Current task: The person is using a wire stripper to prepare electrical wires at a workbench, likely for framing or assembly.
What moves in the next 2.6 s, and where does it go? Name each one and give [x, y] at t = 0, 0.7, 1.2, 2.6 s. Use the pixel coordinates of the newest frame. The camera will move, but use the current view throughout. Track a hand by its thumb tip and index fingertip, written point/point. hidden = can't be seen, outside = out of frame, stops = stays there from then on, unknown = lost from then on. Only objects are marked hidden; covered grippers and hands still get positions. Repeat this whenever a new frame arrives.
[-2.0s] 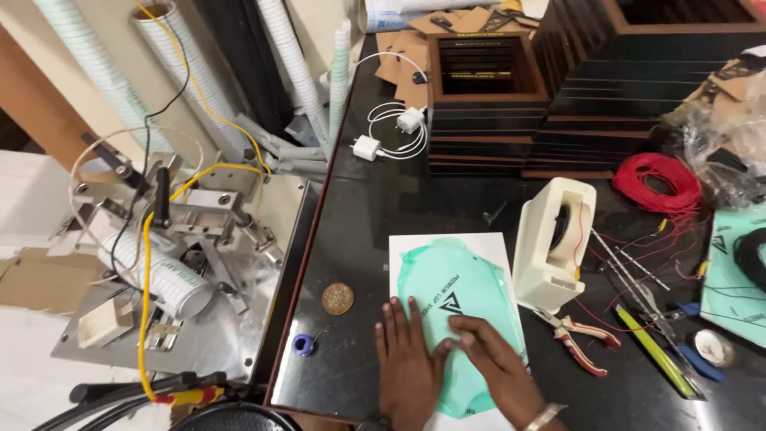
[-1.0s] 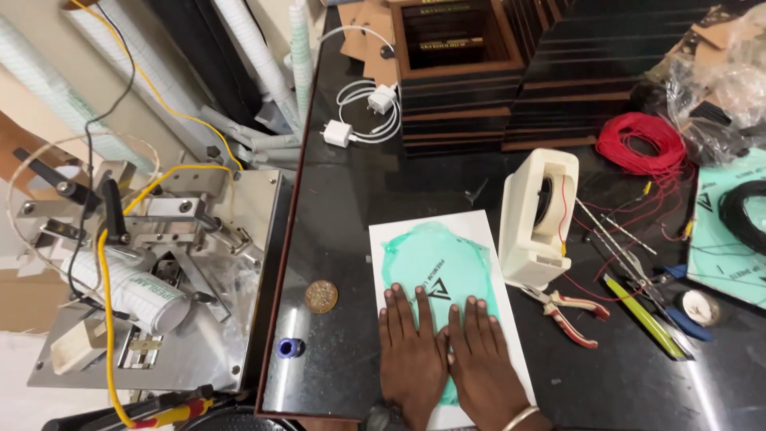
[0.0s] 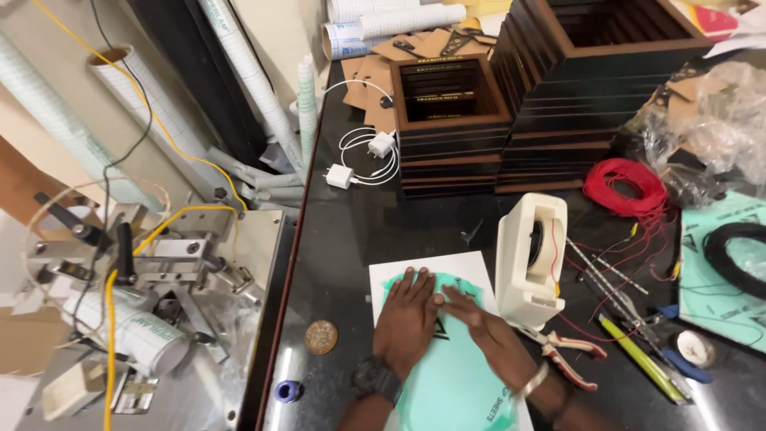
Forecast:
left hand: [436, 296]/[430, 275] [441, 291]/[438, 265] [436, 291]/[432, 270] [437, 375]/[425, 341]
right hand: [457, 324]/[442, 305] [483, 307]/[462, 290] [413, 381]/[435, 331] [434, 316]/[443, 274]

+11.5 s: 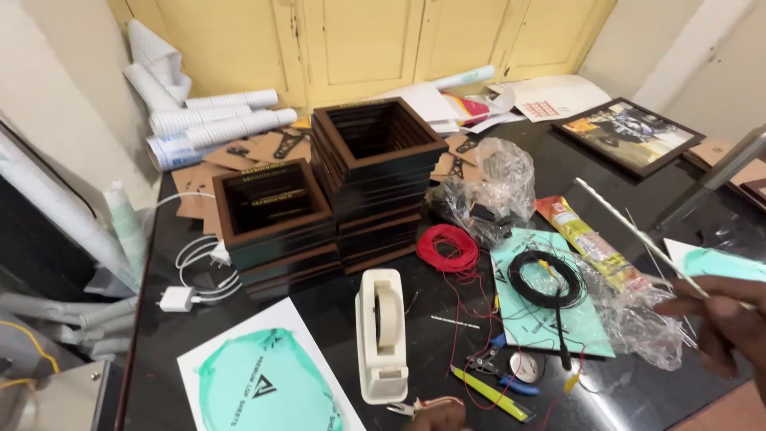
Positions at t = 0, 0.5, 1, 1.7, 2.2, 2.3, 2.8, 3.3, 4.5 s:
black cable with green wire tip: hidden [497, 324] [533, 342] [568, 380] [562, 392] [474, 418] [532, 421] [560, 399] [608, 426]
long thin LED strip: [640, 237] [599, 258] [585, 262] [557, 268] stops
LED strip with yellow taped end: hidden [552, 284] [545, 308] [585, 316] [594, 311] [596, 311] [570, 313] stops
right hand: [717, 289]/[692, 278] [658, 294]/[634, 291] [567, 300]/[555, 286] [594, 365]/[582, 350] [585, 344]/[576, 338] [574, 304]/[566, 302] [523, 266]/[513, 256] [570, 384]/[551, 371] [617, 425]/[609, 422]

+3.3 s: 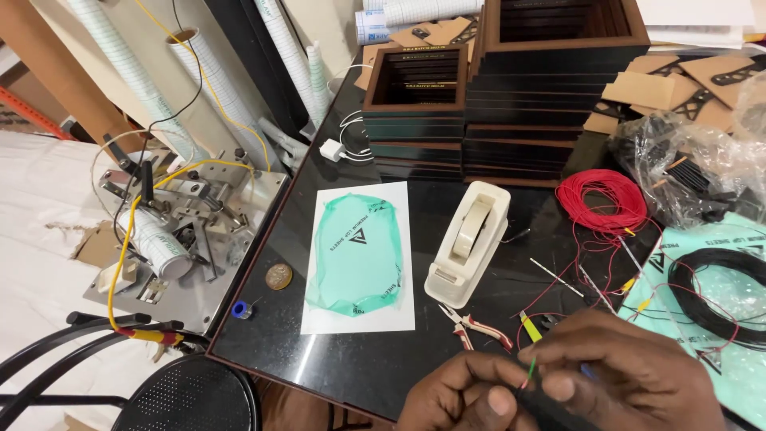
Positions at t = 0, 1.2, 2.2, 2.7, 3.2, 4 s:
red and cream handled pliers: [469, 327] [469, 327] [469, 327] [469, 327] [490, 361] [524, 340]
black cable with green wire tip: [528, 383] outside [446, 363] [450, 360] [435, 357] [495, 368]
left hand: [504, 387]/[518, 384] outside [441, 383]/[443, 383] [445, 380]/[450, 377] [426, 381]/[442, 380] [506, 377]/[501, 369]
right hand: [548, 378]/[536, 355] outside [536, 363]/[538, 355] [505, 372]/[505, 345] [496, 388]/[486, 363] [606, 381]/[605, 364]

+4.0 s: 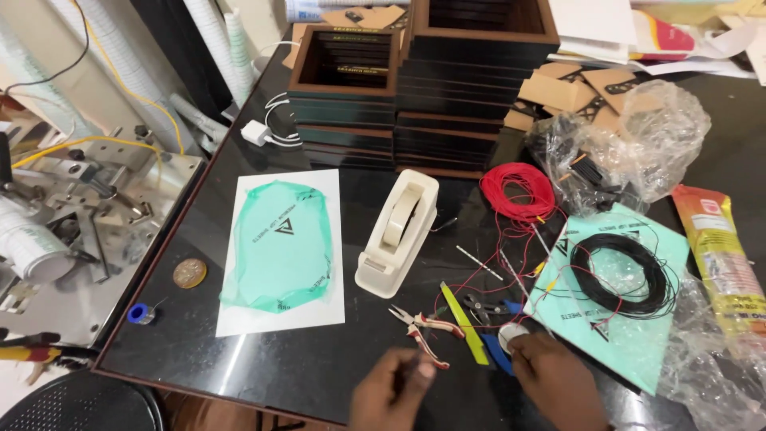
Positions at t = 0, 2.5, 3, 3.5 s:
long thin LED strip: [541, 242] outside [541, 285] [480, 212]
left hand: [428, 363]/[424, 356] [646, 399]/[646, 341] [518, 320]/[480, 267] [474, 257]/[470, 205]
right hand: [517, 359]/[517, 343] outside unknown

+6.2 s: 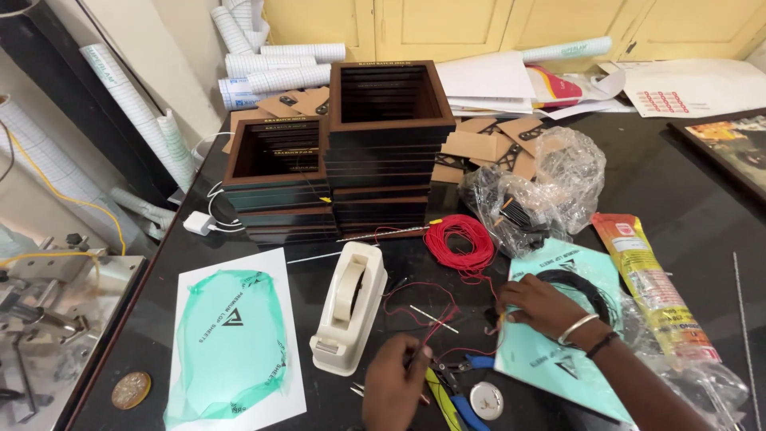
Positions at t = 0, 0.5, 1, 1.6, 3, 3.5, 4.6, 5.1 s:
blue handled wire stripper: [457, 381] [457, 381] [457, 381] [457, 381] [457, 381] [457, 381] [437, 362] [352, 379]
yellow-green utility knife: [443, 401] [443, 401] [443, 401] [443, 401] [443, 401] [443, 401] outside outside
small round tin: [486, 400] [486, 400] [486, 400] [486, 400] [486, 400] [486, 400] [496, 408] [522, 380]
black cable with green wire tip: [421, 345] [394, 348] [408, 351] [437, 334] [519, 161] [513, 216] [447, 363] [339, 416]
green printed rectangular sheet: [560, 329] [631, 303] [624, 303] stops
coil of black wire: [570, 302] [625, 291] [617, 290] stops
red wire coil with loose end: [460, 242] [460, 242] [460, 242] [460, 242] [498, 256] [484, 263] [461, 252] [461, 252]
left hand: [430, 352]/[419, 347] [404, 355]/[400, 349] [417, 364]/[412, 361] [455, 350]/[451, 321] [556, 190]/[562, 171] [513, 227]/[524, 208] [445, 367]/[421, 345] [353, 417]/[331, 413]
right hand: [509, 324]/[500, 311] [566, 319]/[561, 313] [604, 363]/[573, 326] [658, 306]/[641, 292] [713, 272]/[683, 274] [708, 294]/[718, 293] [512, 419]/[502, 387] outside/[434, 418]

